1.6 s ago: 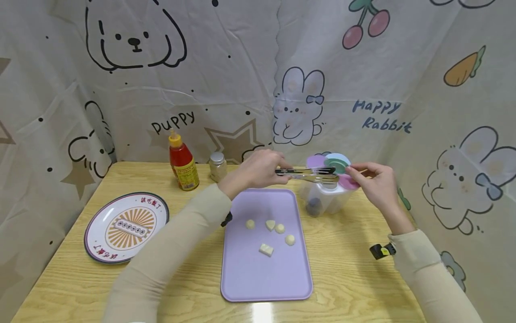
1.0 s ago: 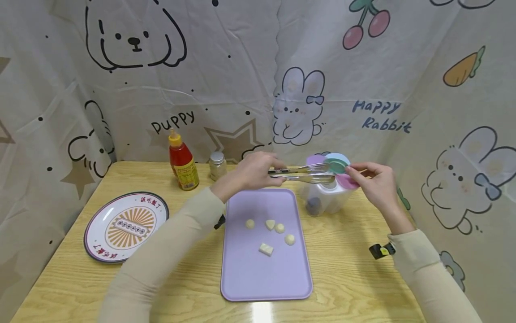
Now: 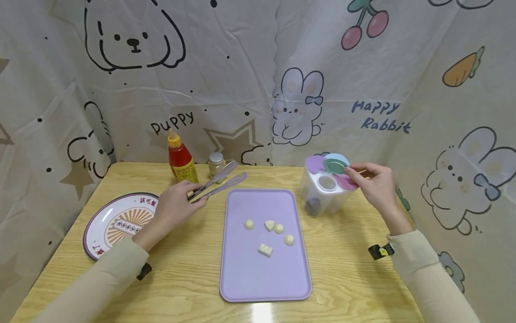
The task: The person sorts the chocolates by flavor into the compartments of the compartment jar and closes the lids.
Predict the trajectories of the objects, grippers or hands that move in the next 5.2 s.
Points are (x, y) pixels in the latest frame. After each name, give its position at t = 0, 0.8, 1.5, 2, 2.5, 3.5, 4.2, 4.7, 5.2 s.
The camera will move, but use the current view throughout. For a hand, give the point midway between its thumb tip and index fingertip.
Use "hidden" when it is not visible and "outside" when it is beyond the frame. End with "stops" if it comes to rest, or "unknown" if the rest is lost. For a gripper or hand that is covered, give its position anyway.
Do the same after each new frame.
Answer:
metal tongs: (214, 186) (196, 209) (196, 216) (195, 219) (194, 220) stops
left hand: (207, 191) (189, 214) (193, 220) (196, 220) (235, 190) (318, 169) (318, 185) stops
right hand: (344, 169) (344, 170) (344, 170) (343, 170) (343, 171) (337, 178) (332, 190) stops

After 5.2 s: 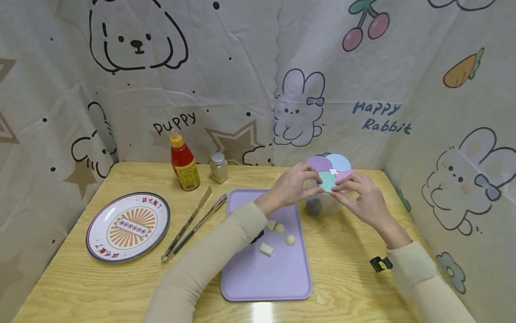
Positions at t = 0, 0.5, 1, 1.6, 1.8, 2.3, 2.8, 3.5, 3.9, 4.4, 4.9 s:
left hand: (319, 188) (328, 190) (316, 182) (314, 178) (317, 182) (316, 182) (316, 182) (317, 182) (292, 187) (220, 200) (193, 222)
right hand: (332, 192) (340, 180) (342, 191) (333, 195) (331, 194) (331, 193) (336, 185) (347, 174) stops

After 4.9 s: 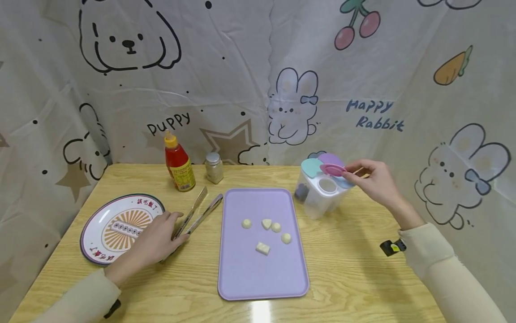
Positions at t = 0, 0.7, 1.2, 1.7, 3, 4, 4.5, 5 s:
metal tongs: (191, 223) (191, 223) (190, 216) (190, 215) (202, 217) (230, 247) (232, 247) (235, 248)
left hand: (189, 223) (188, 229) (183, 222) (185, 220) (192, 226) (215, 248) (221, 249) (223, 250)

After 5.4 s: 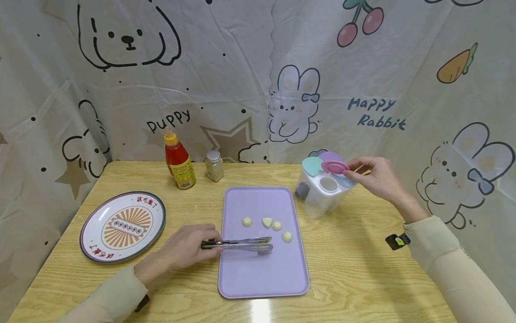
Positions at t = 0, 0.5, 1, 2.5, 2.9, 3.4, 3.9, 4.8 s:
metal tongs: (237, 244) (236, 246) (240, 232) (304, 180) (298, 181) (260, 189) (227, 207) (219, 221)
rectangular white chocolate: (264, 244) (263, 245) (268, 229) (328, 180) (312, 204) stops
left hand: (223, 247) (223, 247) (225, 236) (284, 184) (278, 185) (246, 193) (214, 211) (206, 223)

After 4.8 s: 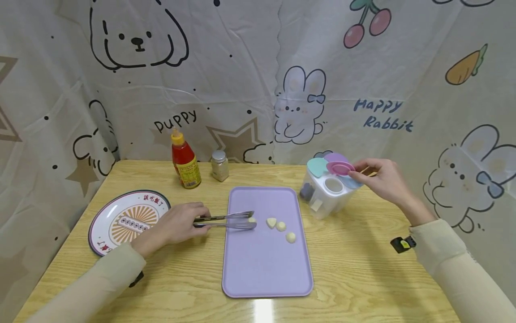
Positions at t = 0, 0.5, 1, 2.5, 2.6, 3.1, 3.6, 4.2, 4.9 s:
metal tongs: (224, 221) (227, 221) (224, 223) (241, 209) (249, 204) (291, 185) (307, 179) (311, 179) (283, 188)
round white chocolate: (252, 221) (253, 221) (251, 221) (270, 205) (277, 200) (321, 183) (336, 179) (339, 180) (321, 214)
left hand: (211, 222) (213, 223) (211, 226) (228, 213) (234, 209) (271, 190) (286, 184) (290, 182) (262, 192)

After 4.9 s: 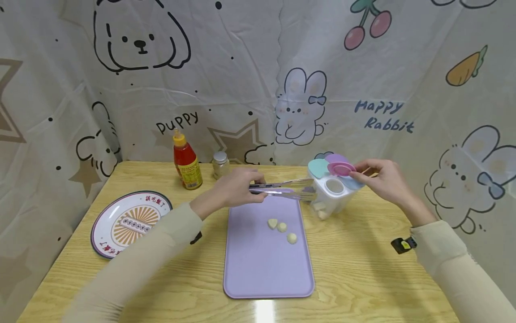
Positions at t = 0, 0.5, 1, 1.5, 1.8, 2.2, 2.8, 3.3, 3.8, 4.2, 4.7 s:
metal tongs: (284, 188) (251, 205) (249, 217) (249, 220) (249, 220) (245, 219) (251, 204) (286, 188) (308, 177) (310, 180) (297, 185)
heart-shaped white chocolate: (272, 223) (272, 223) (272, 223) (272, 223) (272, 220) (268, 219) (276, 202) (315, 187) (335, 177) (337, 179) (322, 210)
left hand: (263, 192) (236, 208) (233, 219) (235, 221) (235, 221) (231, 221) (236, 208) (266, 190) (287, 179) (290, 181) (277, 188)

